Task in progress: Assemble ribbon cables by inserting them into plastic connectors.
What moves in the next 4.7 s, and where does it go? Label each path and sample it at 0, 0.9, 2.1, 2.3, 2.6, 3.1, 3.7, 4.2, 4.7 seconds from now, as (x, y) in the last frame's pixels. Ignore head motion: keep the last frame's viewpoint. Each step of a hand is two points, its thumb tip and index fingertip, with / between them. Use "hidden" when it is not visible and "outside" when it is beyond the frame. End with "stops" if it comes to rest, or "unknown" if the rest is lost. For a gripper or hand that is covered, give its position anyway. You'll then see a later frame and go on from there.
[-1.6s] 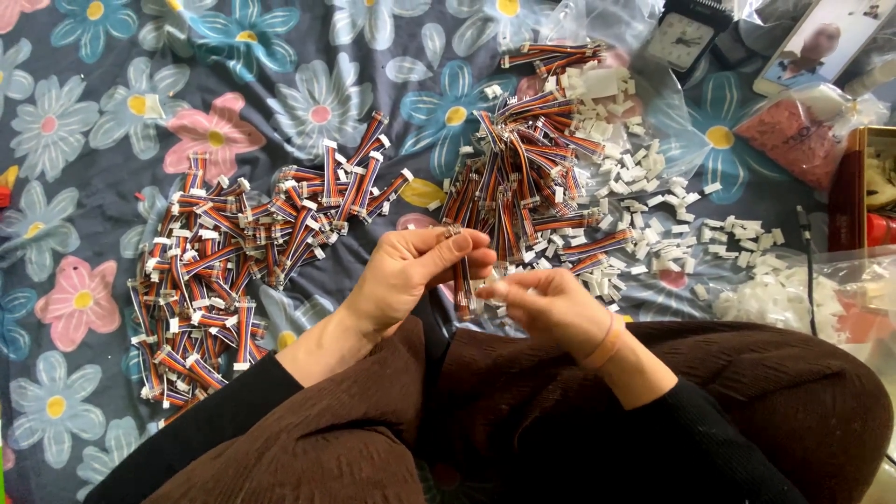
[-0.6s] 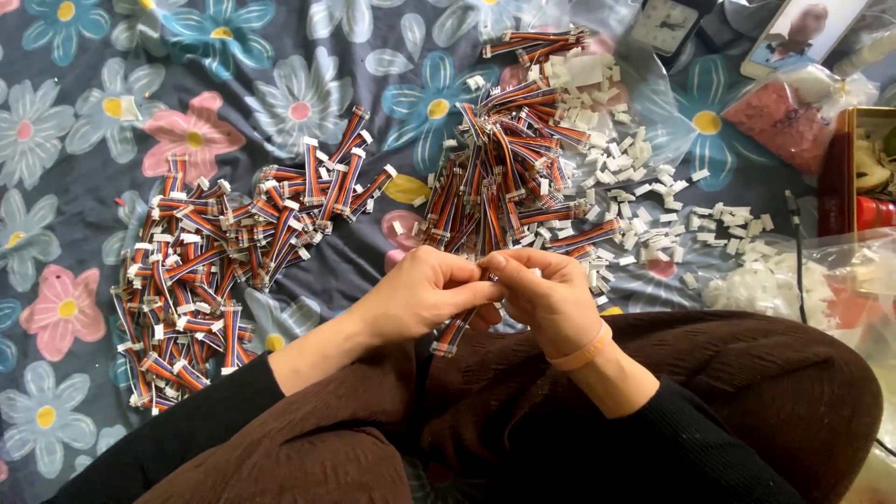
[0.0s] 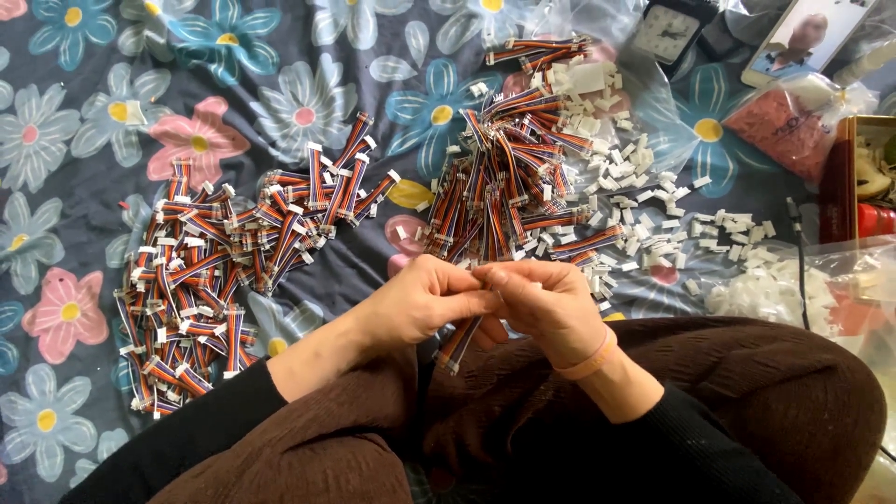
striped ribbon cable: (463, 336) (455, 314) (443, 316) (445, 313) (448, 312) (448, 310) (458, 307) (451, 305) hidden
white plastic connector: hidden (499, 286) (488, 297) (487, 294) (484, 296) (479, 298) (481, 293) (477, 293) hidden
left hand: (502, 308)/(508, 321) (490, 307)/(500, 309) (471, 317)/(472, 328) (473, 316)/(473, 325) (470, 314)/(470, 320) (467, 311)/(471, 327) (459, 303)/(464, 317) (462, 304)/(462, 330) (335, 249)/(336, 221)
right hand: (485, 272)/(468, 267) (498, 285)/(485, 270) (498, 304)/(486, 294) (497, 304)/(486, 293) (492, 304)/(488, 292) (479, 306)/(482, 295) (485, 297)/(485, 289) (479, 297)/(477, 287) (562, 224)/(572, 214)

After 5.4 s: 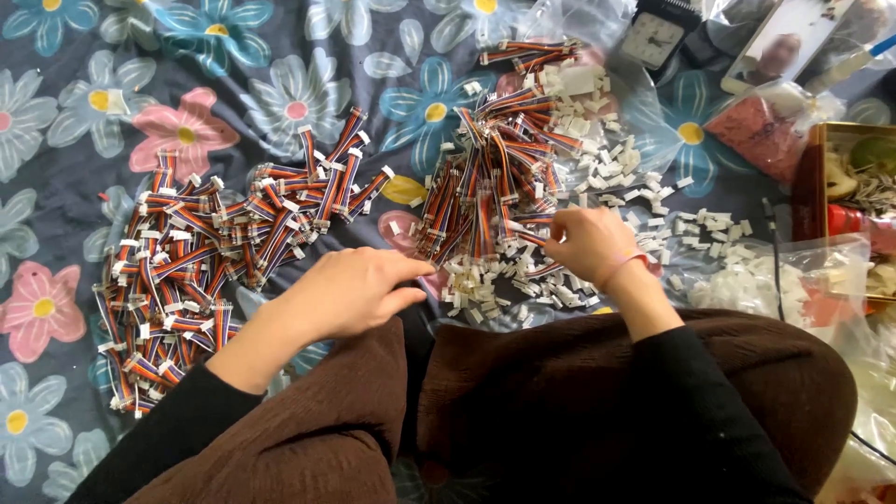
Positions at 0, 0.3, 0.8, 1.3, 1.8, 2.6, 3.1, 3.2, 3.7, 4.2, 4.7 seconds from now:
striped ribbon cable: (532, 237) (529, 244) (455, 245) (442, 286) (442, 318) (446, 301) (446, 307) (447, 310) (432, 308) stops
left hand: (418, 294)/(426, 274) (470, 301)/(480, 304) (475, 272)/(483, 267) (459, 259)/(478, 259) (481, 290)/(493, 303) (475, 287)/(480, 299) (471, 300)/(478, 310) (475, 309)/(482, 319) (459, 303)/(464, 313) (456, 309)/(464, 316) (453, 311)/(462, 315)
right hand: (541, 243)/(555, 242) (556, 245)/(556, 254) (470, 290)/(462, 297) (492, 255)/(479, 263) (479, 261)/(463, 265) (484, 275)/(474, 263) (475, 291)/(464, 295) (477, 295)/(465, 299) (484, 286)/(471, 283) (480, 291)/(468, 285) (478, 293)/(467, 290)

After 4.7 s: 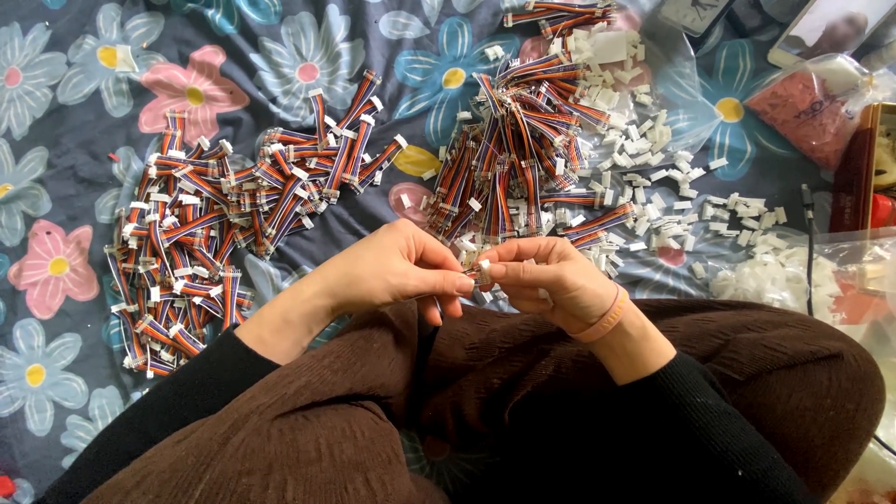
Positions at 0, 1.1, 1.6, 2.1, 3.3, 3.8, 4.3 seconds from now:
striped ribbon cable: (448, 286) (449, 285) (449, 285) (449, 275) (455, 265) (387, 238) (324, 213)
striped ribbon cable: hidden hidden hidden hidden hidden (523, 195) (463, 204)
left hand: (468, 288)/(477, 293) (465, 294)/(471, 299) (462, 292)/(469, 302) (465, 275)/(472, 297) (464, 269)/(459, 290) (414, 226)/(422, 220) (482, 235)/(487, 242)
right hand: (495, 271)/(483, 267) (489, 279)/(483, 269) (489, 277)/(486, 271) (476, 271)/(477, 263) (476, 266)/(477, 258) (519, 226)/(522, 224) (463, 266)/(461, 268)

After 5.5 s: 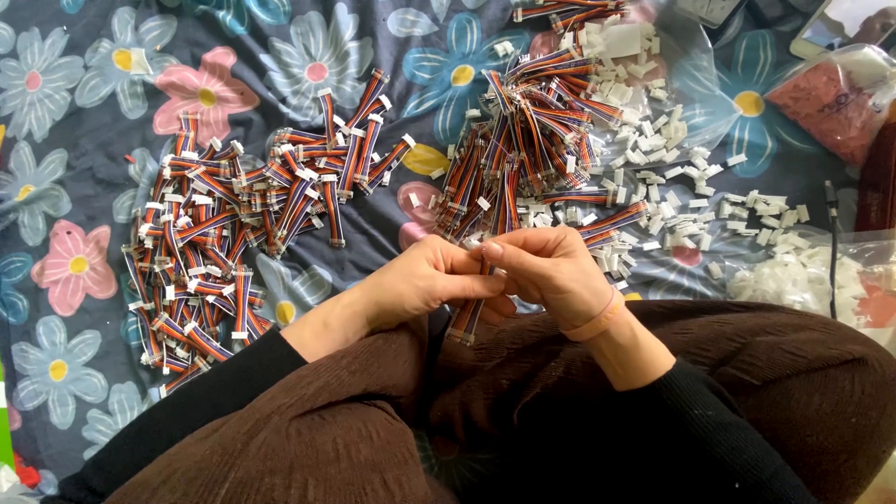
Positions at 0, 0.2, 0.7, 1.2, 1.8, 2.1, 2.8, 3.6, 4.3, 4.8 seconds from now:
striped ribbon cable: (470, 305) (460, 283) (456, 272) (473, 268) (468, 277) (456, 287) (444, 288) (450, 281) stops
left hand: (509, 293)/(515, 300) (500, 259)/(502, 270) (487, 247)/(494, 258) (496, 273)/(509, 277) (499, 280)/(512, 285) (493, 283)/(499, 289) (488, 282)/(492, 290) (480, 276)/(484, 285) stops
right hand: (485, 248)/(474, 251) (501, 229)/(491, 234) (515, 251)/(501, 229) (501, 249)/(492, 225) (514, 265)/(501, 257) (513, 260)/(502, 251) (513, 265)/(499, 253) (508, 264)/(499, 250) (504, 263)/(501, 256) (503, 267)/(502, 259)

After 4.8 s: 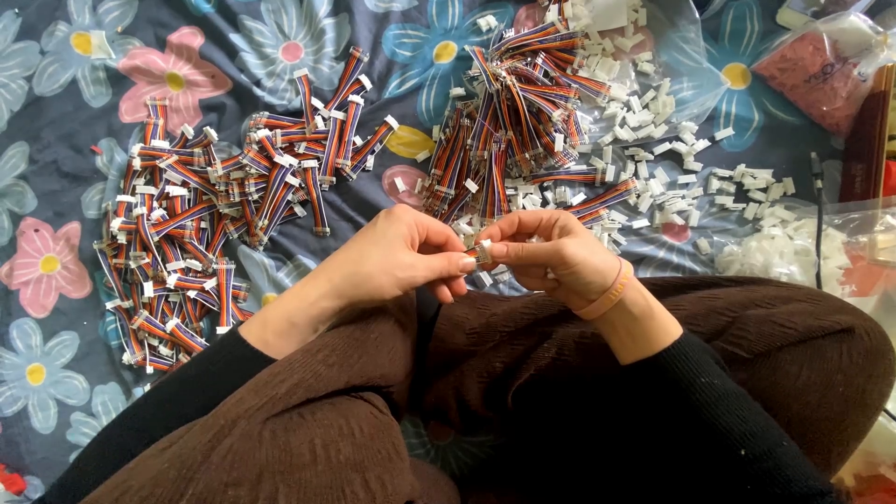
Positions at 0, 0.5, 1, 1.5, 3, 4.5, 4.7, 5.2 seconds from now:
striped ribbon cable: (442, 267) (442, 266) (443, 257) (453, 256) (440, 240) (316, 196) stops
striped ribbon cable: hidden hidden hidden hidden hidden (483, 201) (487, 194) (455, 225)
left hand: (468, 265)/(475, 275) (463, 268)/(471, 280) (470, 258)/(478, 269) (468, 243)/(466, 261) (451, 238)/(455, 259) (478, 228)/(487, 220) (486, 232)/(509, 224) (465, 206)/(482, 206)
right hand: (492, 253)/(490, 245) (483, 259)/(484, 250) (481, 248)/(482, 241) (484, 247)/(483, 240) (482, 225)/(478, 227) (475, 251)/(465, 251) (475, 249)/(465, 253) (469, 273)/(468, 278)

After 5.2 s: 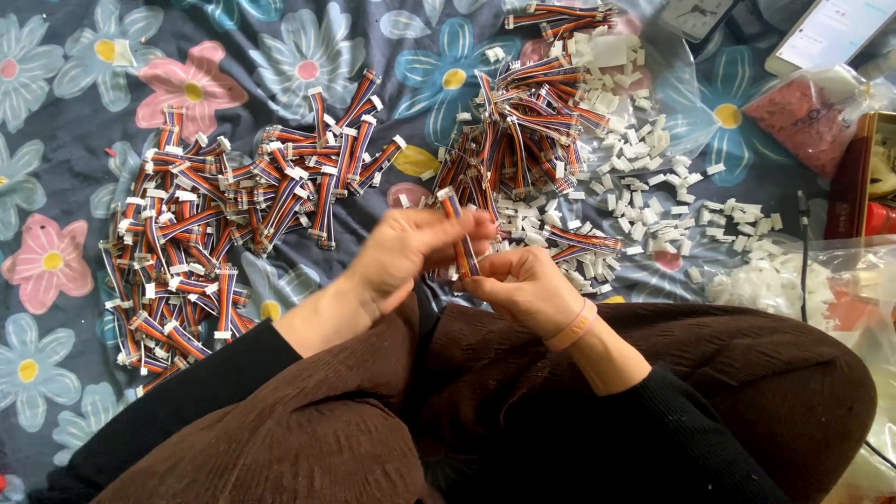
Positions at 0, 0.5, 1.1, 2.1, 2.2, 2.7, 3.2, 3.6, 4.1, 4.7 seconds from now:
striped ribbon cable: (459, 238) (457, 254) (461, 267) (464, 280) (461, 285) (457, 290) (448, 289) (453, 290) stops
white plastic connector: hidden hidden hidden hidden hidden (490, 274) (478, 257) (485, 263) stops
left hand: (470, 220)/(487, 221) (458, 212)/(478, 214) (495, 268)/(492, 283) (486, 265)/(492, 277) (487, 271)/(493, 281) (490, 285)/(498, 298) (481, 274)/(488, 290) (485, 276)/(491, 290) (488, 287)/(494, 300) (491, 289)/(495, 299)
right hand: (470, 285)/(469, 291) (469, 302)/(468, 310) (482, 240)/(480, 246) (487, 259)/(466, 236) (482, 257)/(471, 227) (481, 250)/(477, 262) (488, 259)/(471, 258) (494, 266)/(475, 258) (489, 271)/(488, 255) (488, 273)/(480, 260)

